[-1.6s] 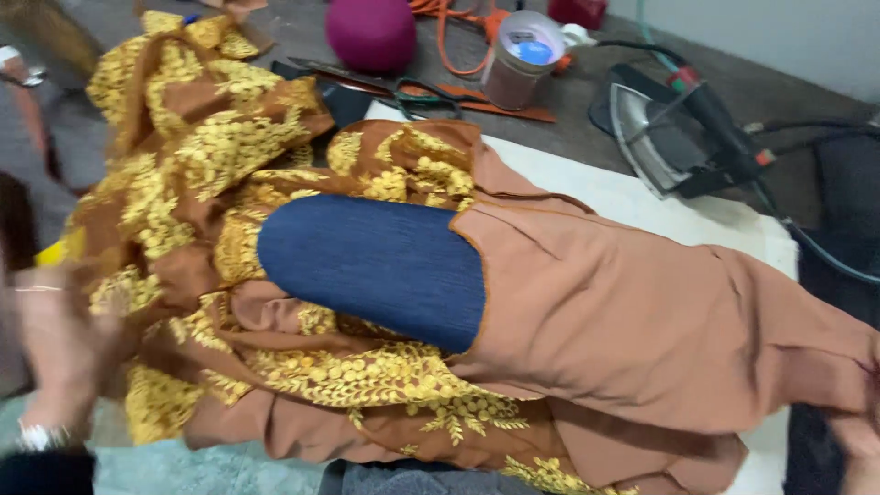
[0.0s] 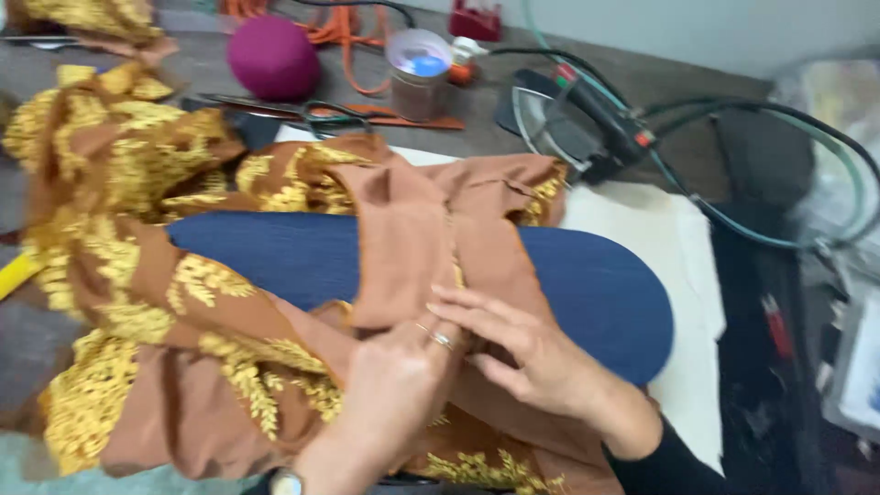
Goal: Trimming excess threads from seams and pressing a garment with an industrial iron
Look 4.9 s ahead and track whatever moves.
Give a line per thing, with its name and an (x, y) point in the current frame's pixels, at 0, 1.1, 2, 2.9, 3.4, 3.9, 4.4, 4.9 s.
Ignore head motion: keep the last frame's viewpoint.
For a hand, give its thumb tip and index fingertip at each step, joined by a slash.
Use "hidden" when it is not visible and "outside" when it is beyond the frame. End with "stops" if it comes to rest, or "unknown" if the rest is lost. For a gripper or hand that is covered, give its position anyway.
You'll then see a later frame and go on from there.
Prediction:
brown garment with gold embroidery: (371, 302) (328, 284) (318, 278) (345, 254) (367, 282) (393, 313) (422, 303) (447, 308)
left hand: (445, 345)/(451, 321) (350, 383)/(360, 371) (283, 351)/(293, 328) (247, 264)/(252, 248) unknown
right hand: (481, 350)/(438, 306) (555, 171)/(553, 148) (632, 188)/(632, 166) (646, 364)/(649, 366) (635, 357)/(620, 323) (502, 406)/(526, 412) (647, 170)/(629, 148) (644, 363)/(621, 396)

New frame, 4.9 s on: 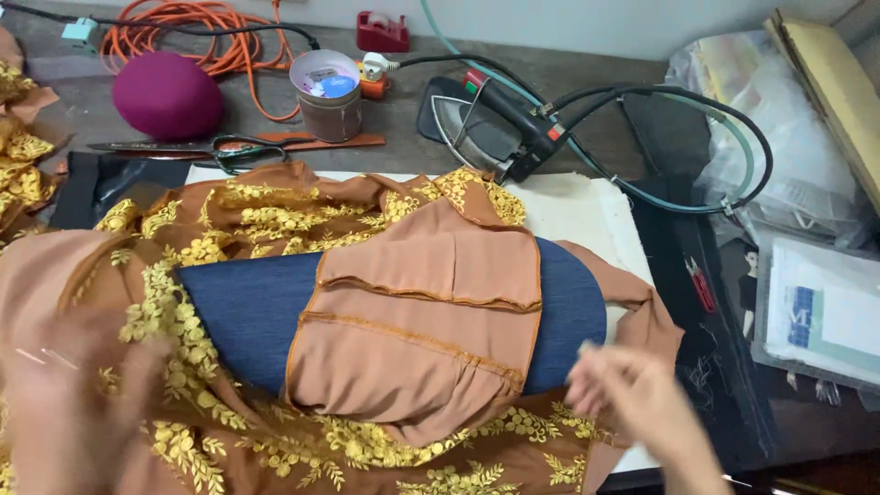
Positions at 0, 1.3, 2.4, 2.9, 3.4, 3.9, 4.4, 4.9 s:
brown garment with gold embroidery: (385, 330) (390, 339) (444, 322) (447, 320) (446, 320) (445, 315) (435, 323) (456, 303)
right hand: (579, 349)/(564, 384) (520, 413)/(503, 387) (548, 235)/(564, 242) (574, 418)/(570, 442) (559, 396)/(568, 426) (591, 391)/(574, 368) (598, 393)/(585, 381) (569, 277)/(555, 272)

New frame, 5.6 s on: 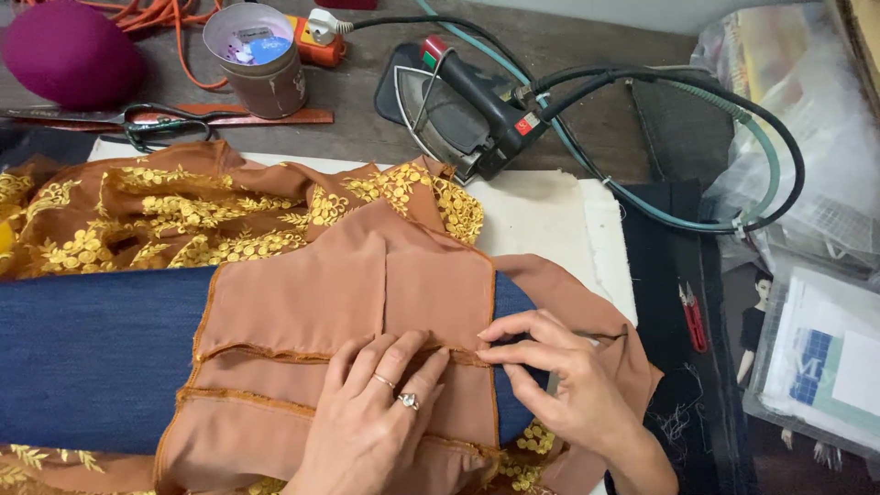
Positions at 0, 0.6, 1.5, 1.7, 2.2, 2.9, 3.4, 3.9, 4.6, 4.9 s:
industrial steam iron: (467, 113) (467, 113) (467, 113) (467, 113) (467, 121) (688, 271) (669, 418) (629, 401) (626, 400) (615, 397)
left hand: (429, 382)/(445, 349) (430, 388)/(456, 355) (464, 362)/(468, 344) (462, 370)/(481, 338) (468, 317)/(471, 314) (451, 378)/(473, 346) (483, 370)/(471, 315) (486, 376)/(478, 314) (423, 376)/(444, 345) (426, 384)/(441, 348)
right hand: (508, 359)/(479, 360) (490, 344)/(484, 347) (484, 330)/(496, 339) (495, 305)/(503, 310) (440, 87)/(451, 97) (717, 208)/(695, 254) (700, 416)/(682, 396) (637, 399)/(627, 388) (632, 419)/(645, 393) (621, 404)/(629, 375)

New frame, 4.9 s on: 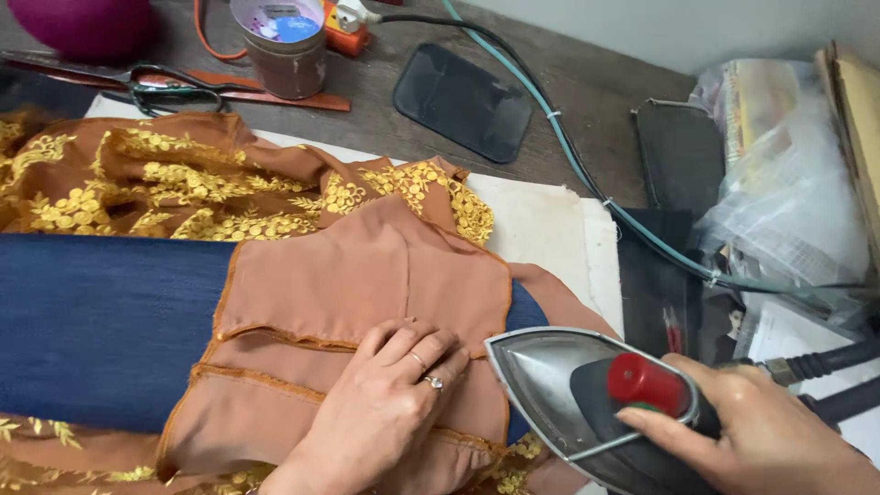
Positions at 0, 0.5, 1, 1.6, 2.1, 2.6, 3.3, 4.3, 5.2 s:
industrial steam iron: (616, 410) (639, 424) (652, 440) (598, 430) (542, 407) (489, 383) (437, 370) (307, 374) (306, 353)
left hand: (451, 384)/(466, 349) (452, 390)/(468, 356) (431, 390)/(454, 359) (402, 392)/(423, 361) (286, 386)/(279, 288) (225, 377)/(230, 298) (218, 382)/(232, 274) outside unknown
right hand: (631, 417)/(636, 389) (652, 404)/(659, 399) (702, 428)/(686, 413) (632, 404)/(639, 417) (565, 384)/(570, 389) (527, 356)/(539, 362) (467, 346)/(482, 341) (336, 339)/(372, 320) (327, 338)/(365, 298)

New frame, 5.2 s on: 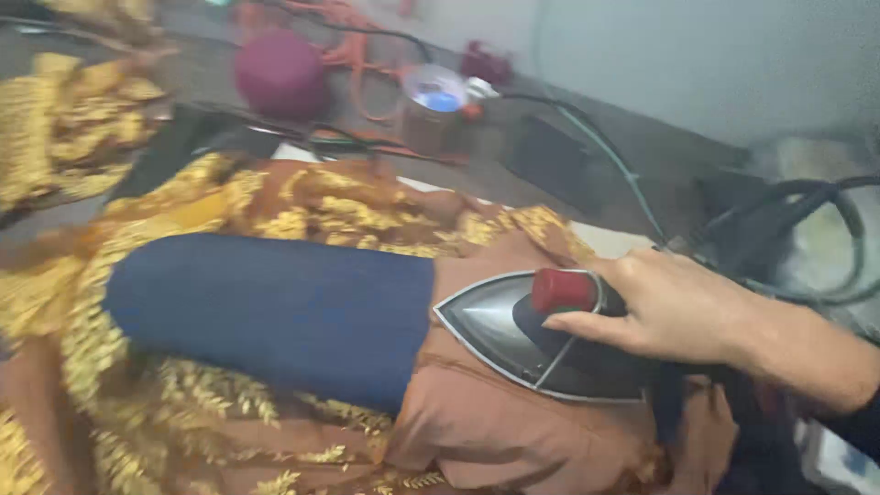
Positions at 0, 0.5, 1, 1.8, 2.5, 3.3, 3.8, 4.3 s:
industrial steam iron: (550, 334) (670, 378) (768, 419) (747, 444) (805, 433) (590, 183) (604, 185) (604, 185)
dark wooden tailor's clapper: hidden hidden (336, 283) (429, 327) (469, 328) (546, 370) (478, 314) (521, 354)
right hand: (555, 327)/(565, 302) (695, 365)/(681, 341) (814, 394)/(796, 397) (791, 446)/(795, 431) (831, 389)/(850, 430) (583, 146)/(594, 158) (774, 262)/(760, 263) (793, 452)/(759, 450)

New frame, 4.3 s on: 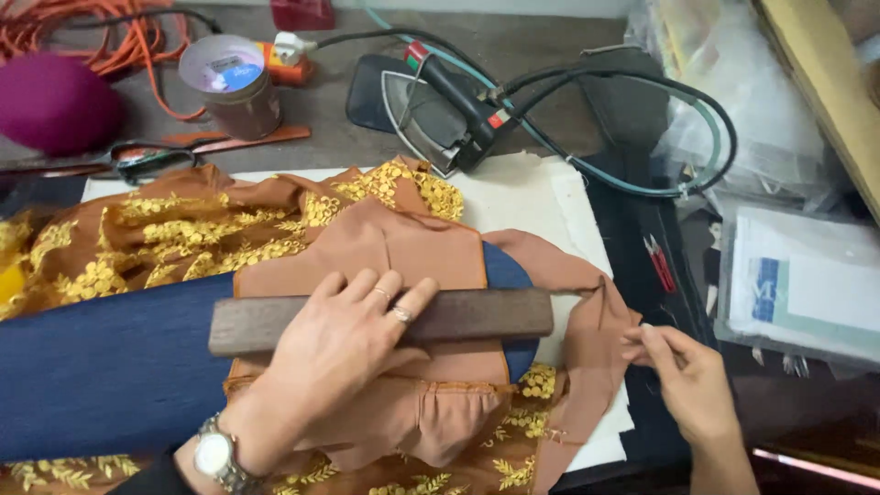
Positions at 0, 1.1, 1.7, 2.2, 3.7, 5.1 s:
brown garment with gold embroidery: (357, 344) (358, 341) (332, 323) (306, 332) (324, 316) (310, 339)
industrial steam iron: (444, 113) (444, 113) (444, 113) (444, 113) (444, 113) (657, 296)
dark wooden tailor's clapper: (381, 320) (36, 288) (29, 305) stops
left hand: (424, 353)/(425, 283) (117, 351)/(52, 312) (225, 289)/(196, 303) (270, 336)/(251, 308) (448, 354)/(447, 328) (451, 364)/(451, 334)
right hand: (646, 330)/(624, 335) (482, 242)/(485, 249) (444, 192)/(447, 192) (469, 201)/(468, 193) (507, 90)/(502, 81) (697, 276)/(683, 275)

